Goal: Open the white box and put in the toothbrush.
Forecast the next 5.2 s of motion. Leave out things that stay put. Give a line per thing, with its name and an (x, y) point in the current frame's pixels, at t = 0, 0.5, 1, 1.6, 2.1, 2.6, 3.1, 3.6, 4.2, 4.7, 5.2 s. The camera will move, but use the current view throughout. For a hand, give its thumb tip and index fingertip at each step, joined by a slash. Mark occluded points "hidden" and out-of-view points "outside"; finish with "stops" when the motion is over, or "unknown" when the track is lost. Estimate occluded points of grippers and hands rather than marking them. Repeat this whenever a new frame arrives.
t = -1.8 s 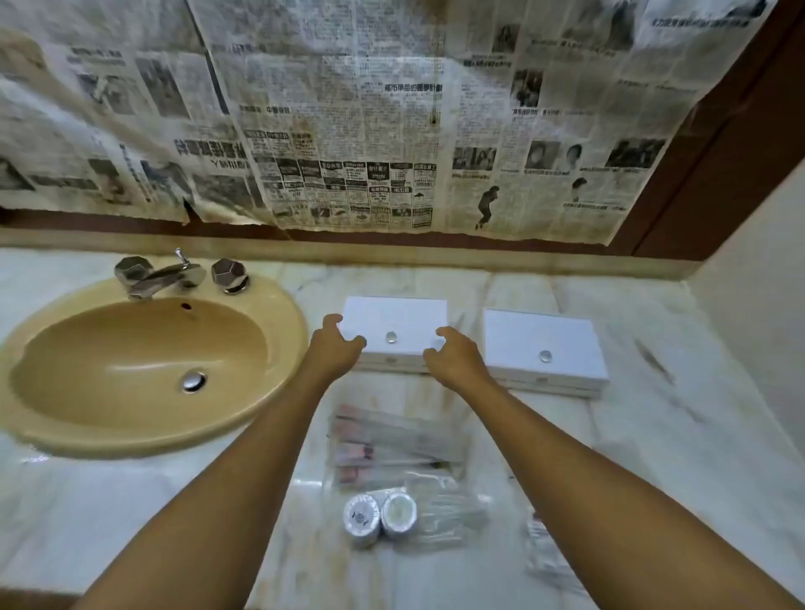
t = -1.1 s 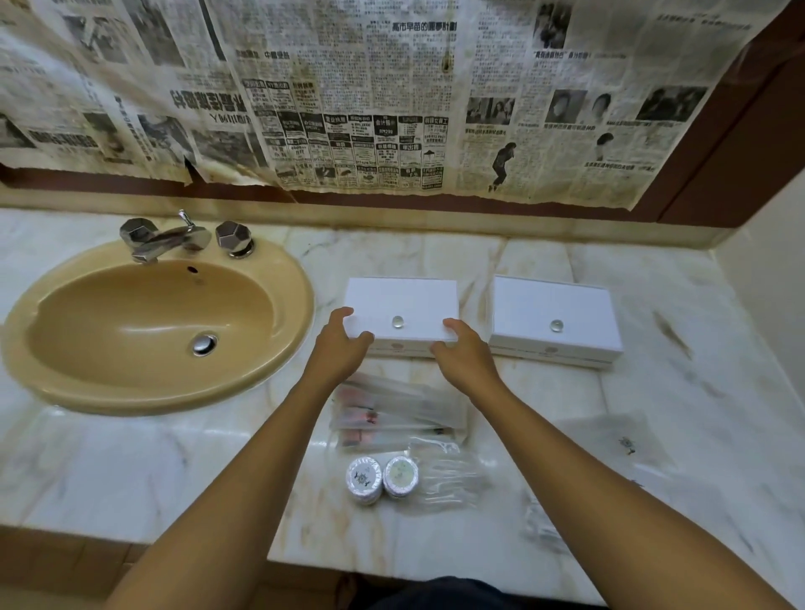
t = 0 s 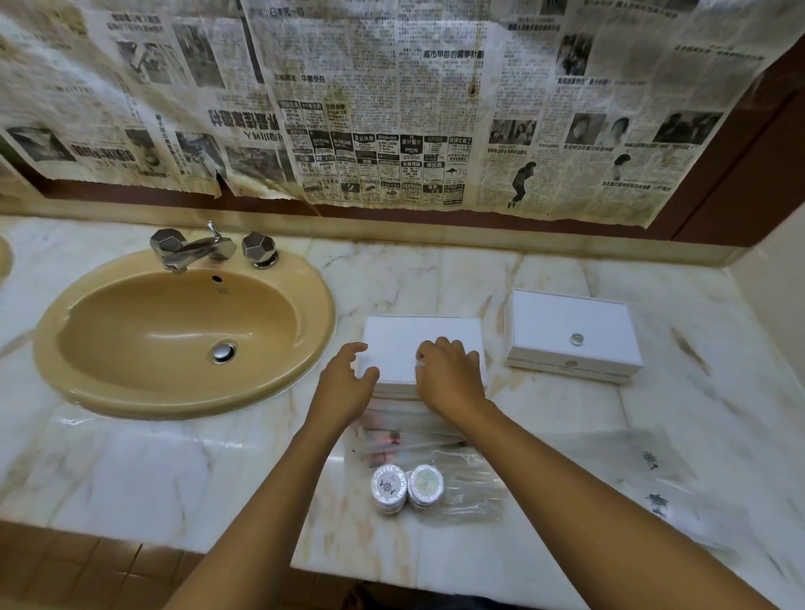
wrapped toothbrush: (402, 424) (402, 424) (402, 424) (402, 424) (402, 424) (388, 408) (403, 325) (397, 328) (387, 340) stops
wrapped toothbrush: (413, 439) (413, 439) (413, 439) (413, 439) (413, 439) (413, 439) (413, 439) (413, 439) (413, 439) (413, 439) (394, 434)
left hand: (372, 366)/(366, 342) (376, 331)/(376, 322) (384, 303)/(377, 277) (370, 331)/(375, 310) (363, 350)/(371, 329) stops
right hand: (423, 363)/(421, 360) (423, 311)/(423, 312) (432, 359)/(424, 344) (429, 380)/(419, 366) (407, 414)/(404, 394) (438, 411)/(420, 413) (454, 323)/(438, 318) (449, 330)/(434, 331) (413, 333)/(431, 354) (393, 412)/(386, 403) (405, 425)/(394, 421)

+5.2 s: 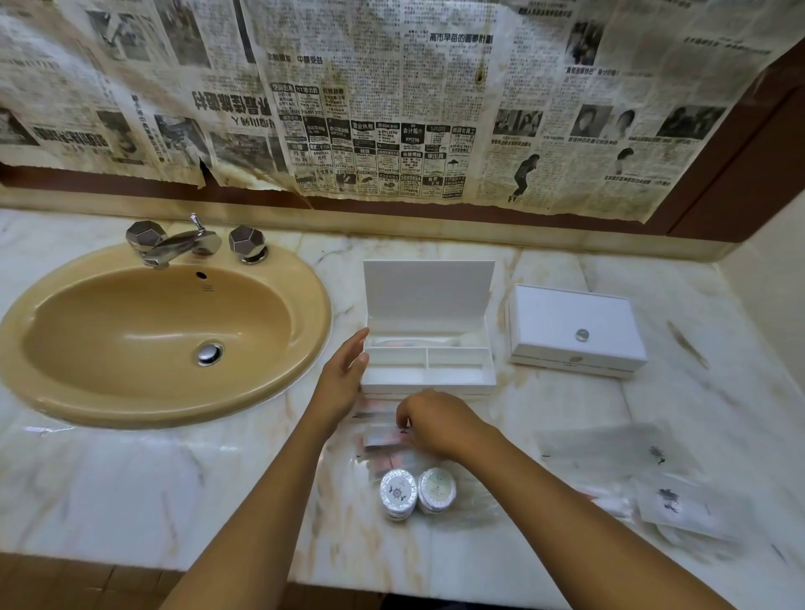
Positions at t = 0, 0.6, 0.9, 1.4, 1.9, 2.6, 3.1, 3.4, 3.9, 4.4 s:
wrapped toothbrush: (400, 436) (402, 297) (398, 326) (393, 340) (422, 339) (422, 339) hidden hidden hidden hidden
wrapped toothbrush: (380, 413) (380, 413) (380, 413) (380, 413) (380, 413) (386, 413) (401, 331) (400, 330) (398, 333) (393, 337)
right hand: (412, 427)/(399, 422) (404, 298)/(397, 293) (419, 324)/(409, 330) (396, 332)/(409, 341) (389, 370)/(386, 372) (420, 403)/(401, 401) (433, 326)/(414, 328) (425, 318)/(412, 318) (430, 340)/(420, 351) (390, 343)/(397, 342)

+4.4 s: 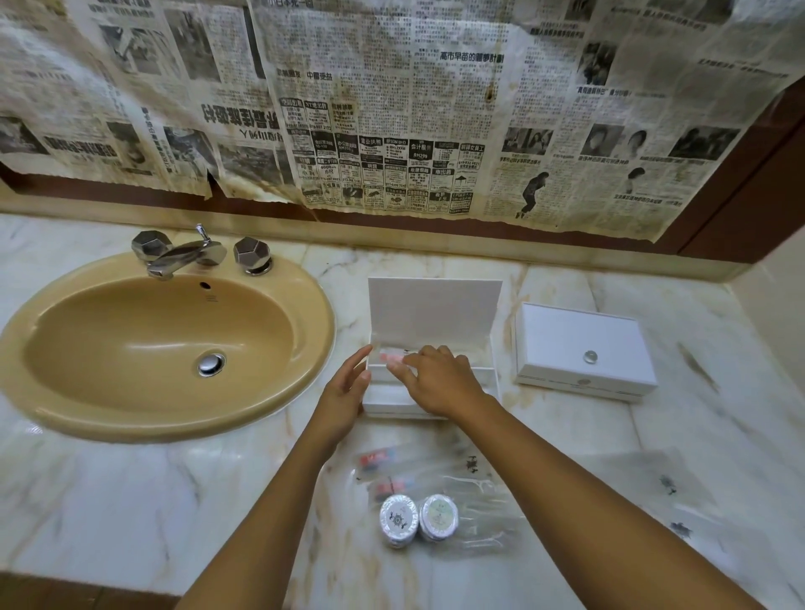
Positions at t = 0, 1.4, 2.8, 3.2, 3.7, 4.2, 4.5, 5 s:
wrapped toothbrush: (396, 356) (429, 356) hidden hidden hidden hidden hidden hidden
wrapped toothbrush: (410, 453) (395, 417) (404, 348) (401, 349) (403, 353) (429, 351) stops
wrapped toothbrush: (425, 478) (425, 478) (425, 478) (425, 478) (425, 478) (425, 478) (411, 482) (400, 406)
left hand: (369, 367)/(372, 343) (368, 366)/(372, 342) (370, 366)/(372, 343) (370, 368)/(374, 343) (368, 368)/(373, 344) (368, 367)/(373, 344) (368, 367)/(373, 343) (372, 388)/(373, 347)
right hand: (393, 362)/(400, 359) (419, 415)/(402, 413) (410, 344)/(424, 355) (396, 349)/(407, 343) (391, 362)/(387, 342) (410, 454)/(399, 435) (420, 472)/(413, 467) (420, 388)/(404, 391)

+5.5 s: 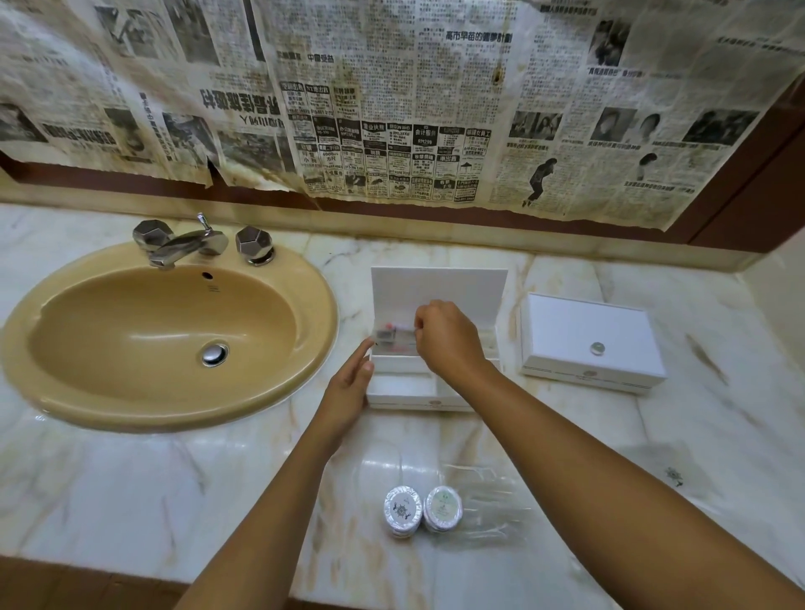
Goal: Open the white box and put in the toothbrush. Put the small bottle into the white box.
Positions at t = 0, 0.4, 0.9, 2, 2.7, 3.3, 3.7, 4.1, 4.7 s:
wrapped toothbrush: (406, 336) (408, 342) (405, 345) (431, 342) stops
pile of wrapped floss picks: (489, 511) (489, 511) (489, 511) (477, 501) (464, 471) (473, 474) (482, 476) (494, 479) (494, 479)
right hand: (432, 327)/(422, 332) (409, 338)/(419, 349) (403, 342)/(397, 343) (486, 495)/(446, 454) (465, 470)/(449, 426) (452, 451)/(413, 432) (452, 450)/(416, 441) (396, 464)/(382, 449) (407, 504)/(386, 491)

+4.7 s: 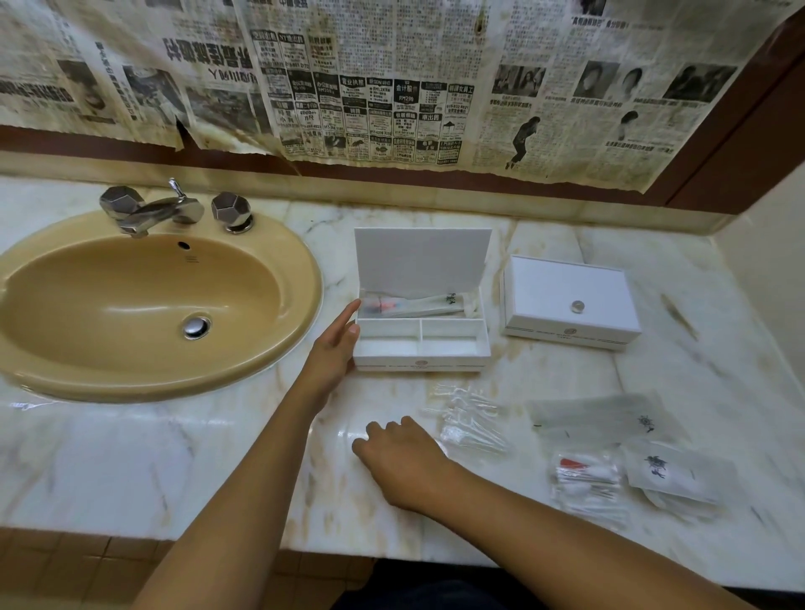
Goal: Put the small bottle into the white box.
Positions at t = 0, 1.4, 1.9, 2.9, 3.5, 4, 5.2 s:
small bottle with silver cap: (380, 455) (371, 428) stops
wrapped floss pick: (465, 397) (465, 397) (454, 388) (430, 369) (422, 343) (439, 337) (452, 344)
right hand: (396, 457)/(375, 447) (421, 446)/(401, 425) (434, 440)/(397, 398) (430, 371)/(419, 375) (427, 345)/(421, 337) (455, 336)/(439, 331) (455, 421)/(455, 386)

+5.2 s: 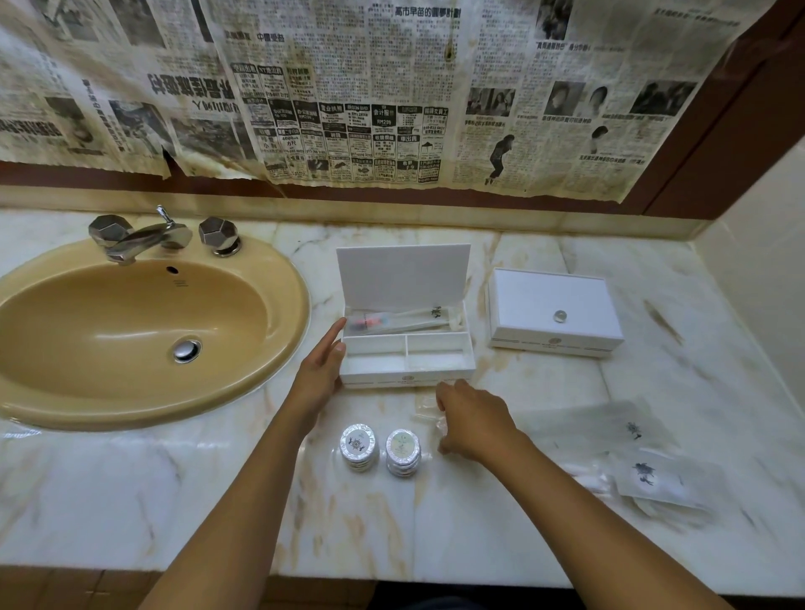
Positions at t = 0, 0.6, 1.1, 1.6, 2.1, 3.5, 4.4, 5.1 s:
wrapped floss pick: (433, 413) (437, 405) (432, 387) (421, 340) (423, 353) (438, 360) hidden hidden
wrapped floss pick: hidden hidden hidden (438, 412) (438, 412) (431, 408) (419, 358) (425, 354)
right hand: (442, 436)/(441, 400) (458, 408)/(446, 406) (437, 381)/(428, 391) (427, 338)/(421, 335) (438, 344)/(424, 340) (439, 412)/(421, 391) (426, 348)/(420, 352) (456, 357)/(436, 348)

